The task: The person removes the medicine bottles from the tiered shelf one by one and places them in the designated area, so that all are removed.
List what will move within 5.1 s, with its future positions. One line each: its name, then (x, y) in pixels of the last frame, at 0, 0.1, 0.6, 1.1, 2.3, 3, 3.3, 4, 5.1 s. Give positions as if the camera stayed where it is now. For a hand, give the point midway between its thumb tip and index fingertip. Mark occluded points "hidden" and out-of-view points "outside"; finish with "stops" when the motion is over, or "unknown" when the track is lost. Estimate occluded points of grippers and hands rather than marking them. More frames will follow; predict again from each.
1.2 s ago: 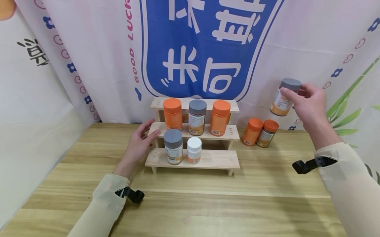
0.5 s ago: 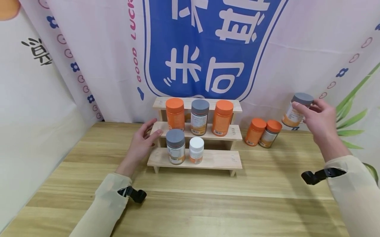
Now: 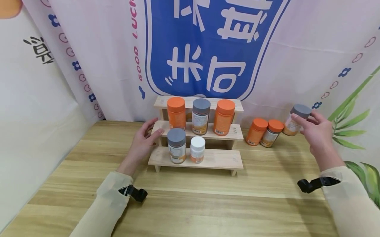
gray-capped medicine bottle: (296, 120) (295, 122) (290, 131) (287, 135) stops
right hand: (291, 111) (289, 114) (287, 122) (284, 128) (282, 128) (285, 113) (275, 109) (242, 106) (220, 109)

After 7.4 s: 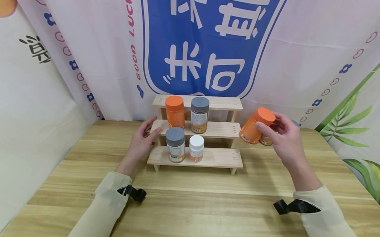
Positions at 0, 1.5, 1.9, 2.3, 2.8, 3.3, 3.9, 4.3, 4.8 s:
orange medicine bottle: (256, 126) (260, 141) stops
right hand: (256, 118) (256, 133) (256, 133) (257, 133) (257, 133) (260, 128) (261, 122) (239, 122) (214, 112)

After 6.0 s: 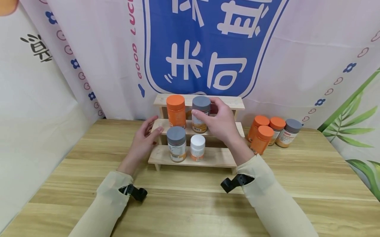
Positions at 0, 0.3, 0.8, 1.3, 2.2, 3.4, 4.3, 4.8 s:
gray-capped medicine bottle: (201, 115) (201, 115) (209, 116) (223, 118) (257, 123) (293, 128) (285, 142) (281, 145)
right hand: (193, 105) (194, 106) (202, 106) (217, 108) (254, 113) (290, 120) (281, 134) (278, 137)

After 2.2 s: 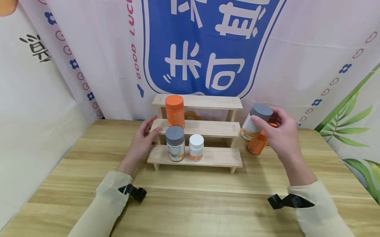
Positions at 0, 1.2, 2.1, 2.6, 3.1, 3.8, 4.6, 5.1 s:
gray-capped medicine bottle: (255, 122) (289, 128) (281, 141) (278, 145) (277, 143) stops
right hand: (252, 113) (287, 119) (279, 133) (276, 136) stops

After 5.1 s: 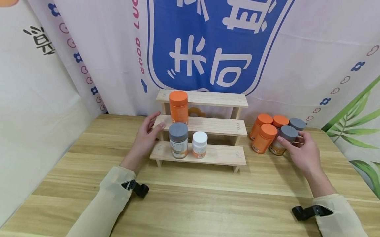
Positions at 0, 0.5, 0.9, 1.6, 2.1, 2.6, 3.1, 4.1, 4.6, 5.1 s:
orange medicine bottle: (179, 108) (179, 108) (179, 108) (179, 108) (179, 108) (179, 108) (179, 108) (179, 108) (191, 103) (207, 102)
right hand: (281, 134) (281, 134) (281, 134) (288, 120) (252, 103) (207, 100) (182, 99) (171, 100) (184, 94) (201, 91)

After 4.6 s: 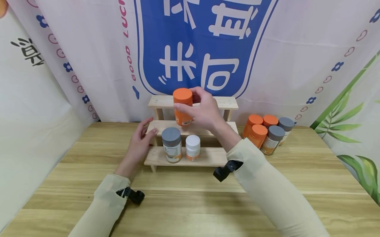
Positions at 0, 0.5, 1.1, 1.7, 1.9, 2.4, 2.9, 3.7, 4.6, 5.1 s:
orange medicine bottle: (183, 107) (198, 106) (222, 107) (244, 110) (251, 111) (263, 115) (281, 118) (304, 123) (290, 141) (290, 141)
right hand: (175, 99) (191, 96) (214, 96) (238, 100) (246, 102) (258, 106) (275, 108) (300, 113) (285, 134) (283, 135)

